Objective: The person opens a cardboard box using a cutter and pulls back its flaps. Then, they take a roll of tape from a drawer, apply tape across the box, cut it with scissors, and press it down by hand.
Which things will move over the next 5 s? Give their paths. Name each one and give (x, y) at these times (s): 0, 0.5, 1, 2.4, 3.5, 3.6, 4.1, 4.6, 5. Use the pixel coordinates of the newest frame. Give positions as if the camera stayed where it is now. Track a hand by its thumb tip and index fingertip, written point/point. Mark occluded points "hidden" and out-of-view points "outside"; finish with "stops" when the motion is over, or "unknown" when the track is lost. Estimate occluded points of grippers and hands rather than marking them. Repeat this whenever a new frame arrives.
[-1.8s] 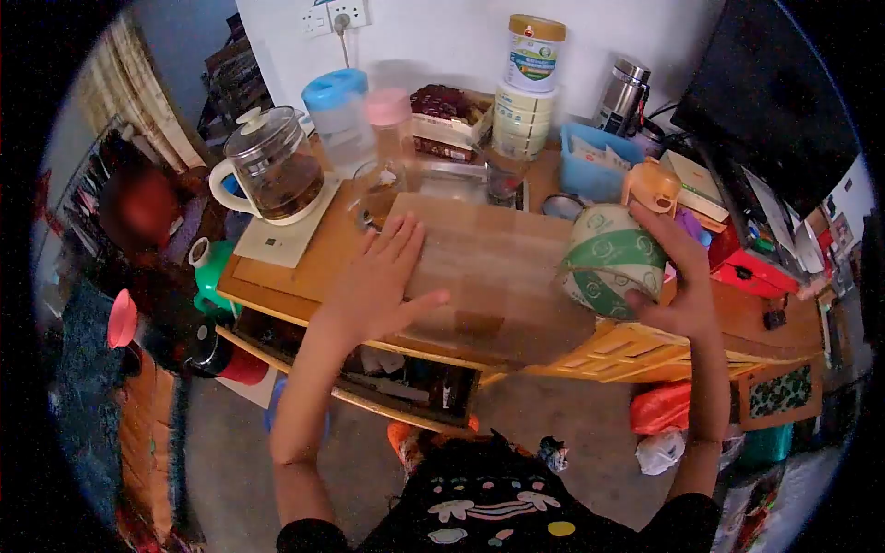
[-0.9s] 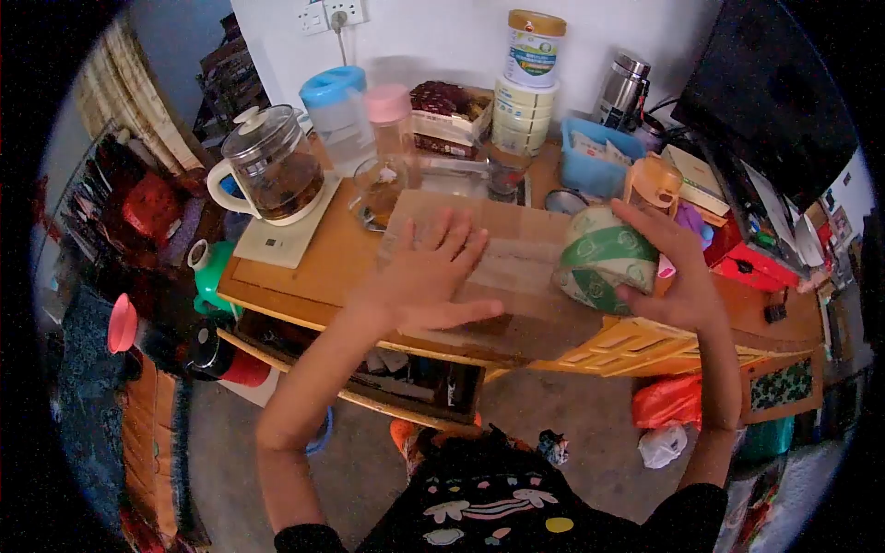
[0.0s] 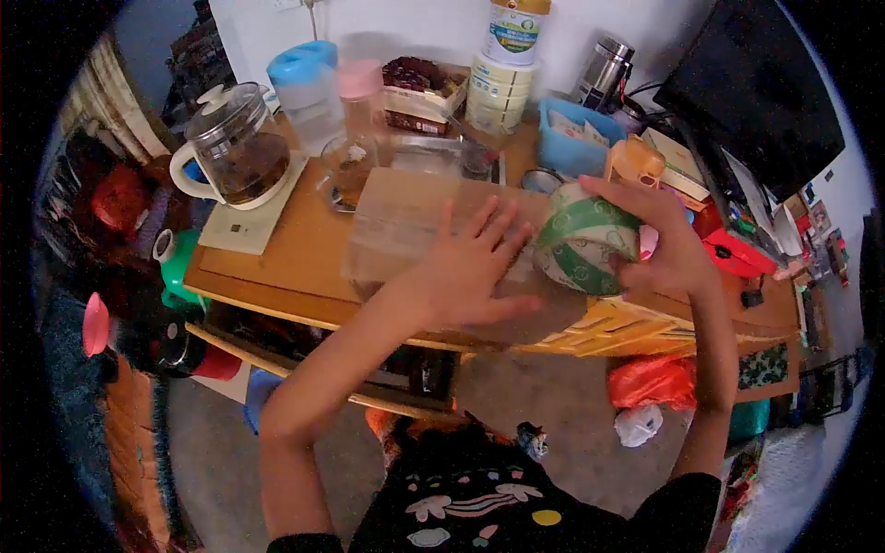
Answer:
green and white tape roll: (586, 241) (592, 232) (639, 245) (667, 269) (656, 291) (656, 292) (655, 293) (646, 294) (640, 302)
left hand: (531, 304)/(519, 224) (531, 302)/(519, 221) (531, 306)/(518, 220) (526, 307)/(525, 224) (580, 326)/(583, 250) (584, 317)/(585, 247) unknown
right hand: (621, 272)/(586, 180) (629, 259)/(581, 174) (680, 268)/(628, 190) (689, 297)/(655, 225) (676, 306)/(648, 244) (676, 306)/(647, 245) (672, 306)/(649, 246) (662, 319)/(642, 255) (655, 330)/(641, 260)

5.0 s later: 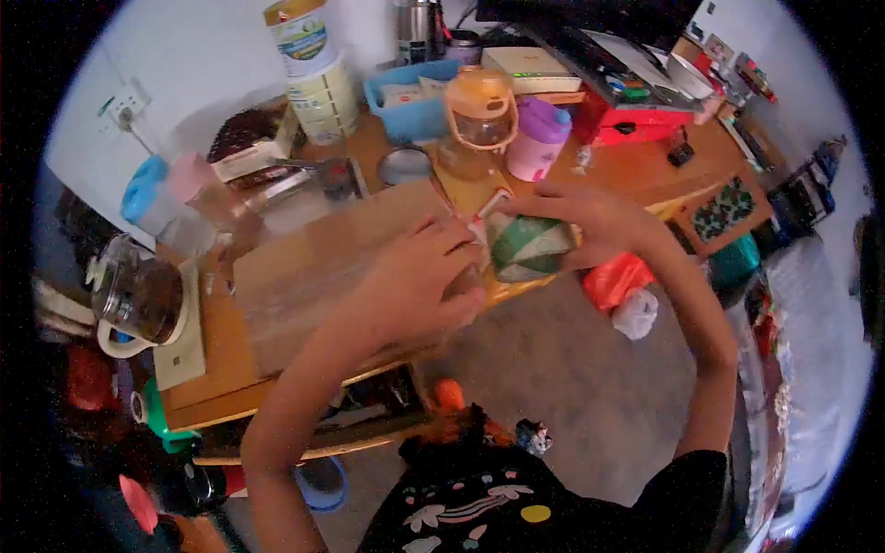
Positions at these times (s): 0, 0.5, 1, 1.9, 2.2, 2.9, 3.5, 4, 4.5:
green and white tape roll: (531, 245) (514, 246) (507, 251) (511, 244) (497, 263) (498, 265) (494, 270) (492, 271) (503, 270)
left hand: (478, 297)/(476, 259) (470, 290)/(459, 256) (489, 293)/(472, 258) (488, 289)/(474, 269) (485, 286)/(474, 272) (492, 293)/(474, 278) (526, 309)/(507, 310) (551, 288)/(517, 276) (559, 283)/(523, 275)
right hand: (567, 263)/(507, 203) (554, 267)/(494, 213) (530, 276)/(492, 224) (531, 274)/(488, 225) (517, 288)/(472, 251) (514, 285)/(475, 253) (523, 273)/(474, 222) (486, 209)/(451, 203) (495, 218)/(460, 205)

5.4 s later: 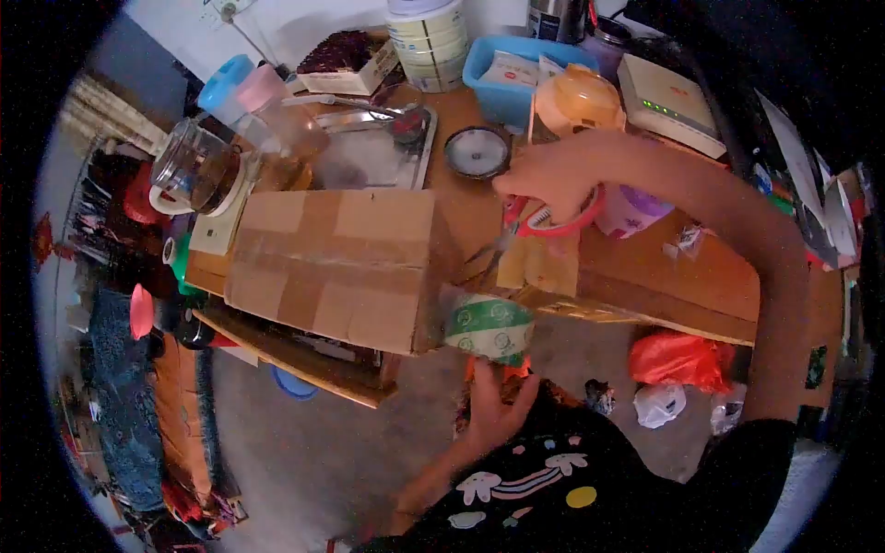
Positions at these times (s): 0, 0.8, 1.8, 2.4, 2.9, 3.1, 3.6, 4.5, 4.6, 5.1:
green and white tape roll: (489, 328) (489, 325) (491, 326) (491, 329) (491, 331) (491, 332) (520, 336) (516, 245) stops
red-handled scissors: (514, 231) (483, 240) (482, 251) (483, 260) (483, 267) (482, 267) (507, 264) (611, 355) (611, 362) (612, 362)
right hand: (555, 233)/(519, 197) (517, 239)/(493, 218) (501, 241)/(484, 230) (526, 277)/(490, 243) (524, 286)/(490, 249) (519, 283)/(491, 244) (544, 272)/(516, 242) (590, 361)/(608, 341) (590, 366)/(606, 350) (593, 365)/(607, 349)

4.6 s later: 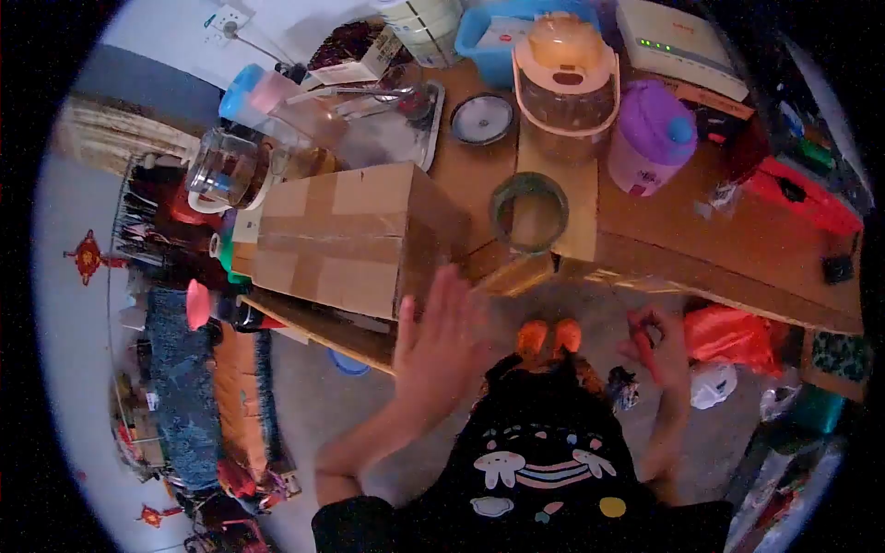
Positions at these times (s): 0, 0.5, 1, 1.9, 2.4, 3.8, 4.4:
red-handled scissors: (642, 339) (645, 340) (651, 318) (629, 297) (641, 252) (637, 229) (627, 218)
brown cardboard box: (350, 238) (350, 238) (350, 238) (352, 234) (348, 237) (329, 233) (336, 231)
left hand: (484, 335)/(472, 293) (465, 319)/(460, 268) (477, 371)/(502, 306) (285, 243)/(255, 195) (287, 223)/(276, 184) (325, 303)/(310, 259) (351, 304)/(343, 266)
right hand: (616, 343)/(634, 325) (622, 342)/(637, 324) (640, 326)/(646, 316) (617, 297)/(629, 295) (644, 247)/(656, 239) (637, 238)/(649, 222) (637, 242)/(652, 227)

